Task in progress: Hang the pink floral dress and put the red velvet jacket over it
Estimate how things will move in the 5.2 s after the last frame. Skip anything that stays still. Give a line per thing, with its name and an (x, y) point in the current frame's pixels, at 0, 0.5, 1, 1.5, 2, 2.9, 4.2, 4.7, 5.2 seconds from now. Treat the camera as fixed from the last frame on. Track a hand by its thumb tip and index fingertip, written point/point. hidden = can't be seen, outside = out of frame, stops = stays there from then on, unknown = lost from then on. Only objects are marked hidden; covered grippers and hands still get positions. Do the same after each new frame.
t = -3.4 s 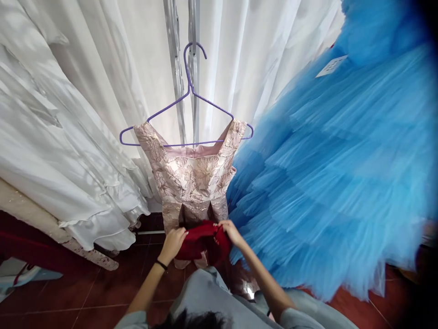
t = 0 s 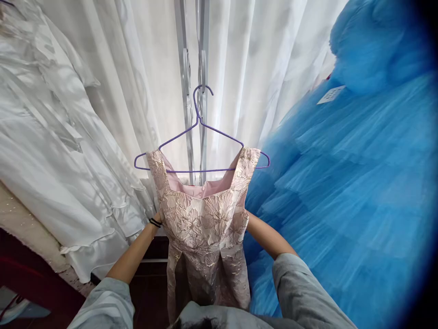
red velvet jacket: hidden hidden (160, 215) (196, 159) (197, 169) (197, 187) stops

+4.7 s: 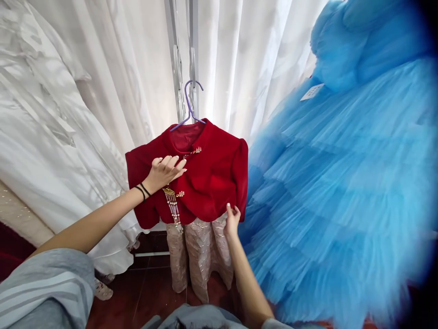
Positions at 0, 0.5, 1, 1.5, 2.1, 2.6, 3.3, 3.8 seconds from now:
red velvet jacket: (195, 178) (193, 178) (181, 171) (184, 170) (186, 173) (189, 176) (192, 175) (191, 179)
left hand: (183, 170)/(186, 160) (167, 152)/(164, 153) (166, 129)/(167, 131) (183, 150)/(184, 144) (178, 153)/(184, 150) (193, 150)/(190, 149) (189, 171)/(194, 153) (187, 184)/(186, 187)
right hand: (229, 200)/(230, 200) (230, 203)/(230, 208) (223, 115)/(217, 116) (212, 150)/(218, 155) (194, 146)/(200, 147) (185, 177)/(197, 170) (194, 212)/(197, 202) (205, 219)/(208, 222)

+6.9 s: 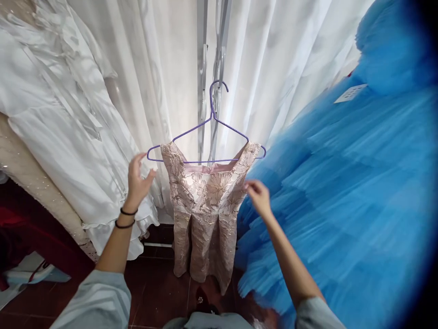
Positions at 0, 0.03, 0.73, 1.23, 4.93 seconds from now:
pink floral dress: (206, 210) (206, 210) (209, 214) (213, 217) (210, 241)
left hand: (155, 168)/(147, 154) (157, 163)/(151, 150) (156, 151)/(155, 155) (150, 155)/(150, 158) unknown
right hand: (250, 175)/(249, 172) (253, 170)/(253, 165) (272, 153)/(270, 163) (276, 154)/(275, 167) (263, 204)/(263, 194)

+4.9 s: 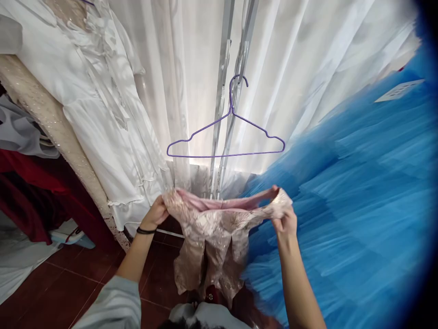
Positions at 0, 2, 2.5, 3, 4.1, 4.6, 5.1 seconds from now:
pink floral dress: (216, 233) (219, 199) stops
red velvet jacket: (212, 295) (212, 295) (212, 295) (213, 267) (270, 292) (220, 256) (212, 242)
right hand: (274, 205)/(275, 195) (263, 215)/(262, 213) unknown

